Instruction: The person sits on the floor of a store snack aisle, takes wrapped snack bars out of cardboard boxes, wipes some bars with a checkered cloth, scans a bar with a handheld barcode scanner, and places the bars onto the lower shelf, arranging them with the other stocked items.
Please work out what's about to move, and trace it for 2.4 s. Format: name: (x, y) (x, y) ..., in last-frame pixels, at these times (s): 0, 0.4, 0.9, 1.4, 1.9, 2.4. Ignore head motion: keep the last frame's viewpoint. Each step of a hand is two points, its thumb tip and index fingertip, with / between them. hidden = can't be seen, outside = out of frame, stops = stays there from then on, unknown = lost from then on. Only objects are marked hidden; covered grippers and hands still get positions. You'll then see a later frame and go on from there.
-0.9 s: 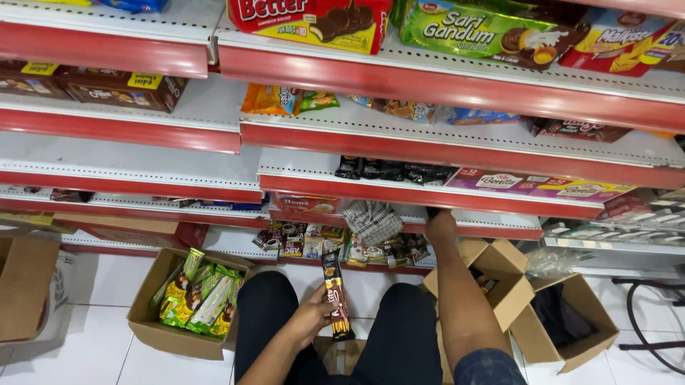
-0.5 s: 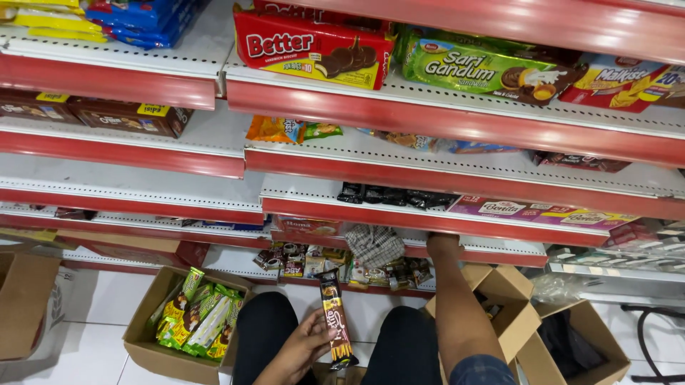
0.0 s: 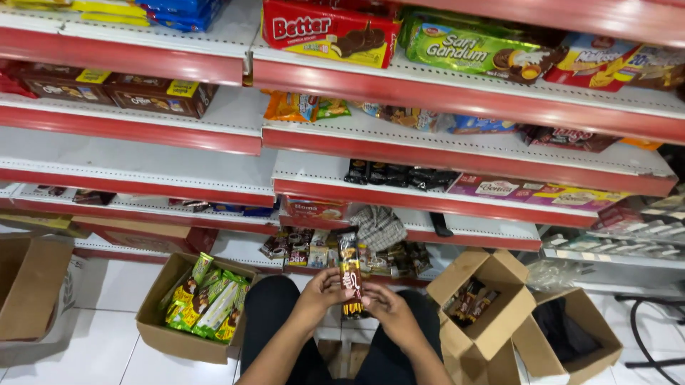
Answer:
brown Apetito snack bar: (350, 275) (363, 274) (355, 304) (347, 284) (345, 175) hidden
left hand: (351, 290)/(346, 270) (353, 292)/(355, 272) (326, 302)/(329, 280) (329, 314)/(335, 301) (345, 177)/(339, 178) (363, 147)/(349, 135)
right hand: (366, 296)/(363, 284) (366, 306)/(365, 290) (378, 302)/(376, 270) (392, 260)/(395, 248) (389, 305)/(409, 291) (385, 304)/(405, 288)

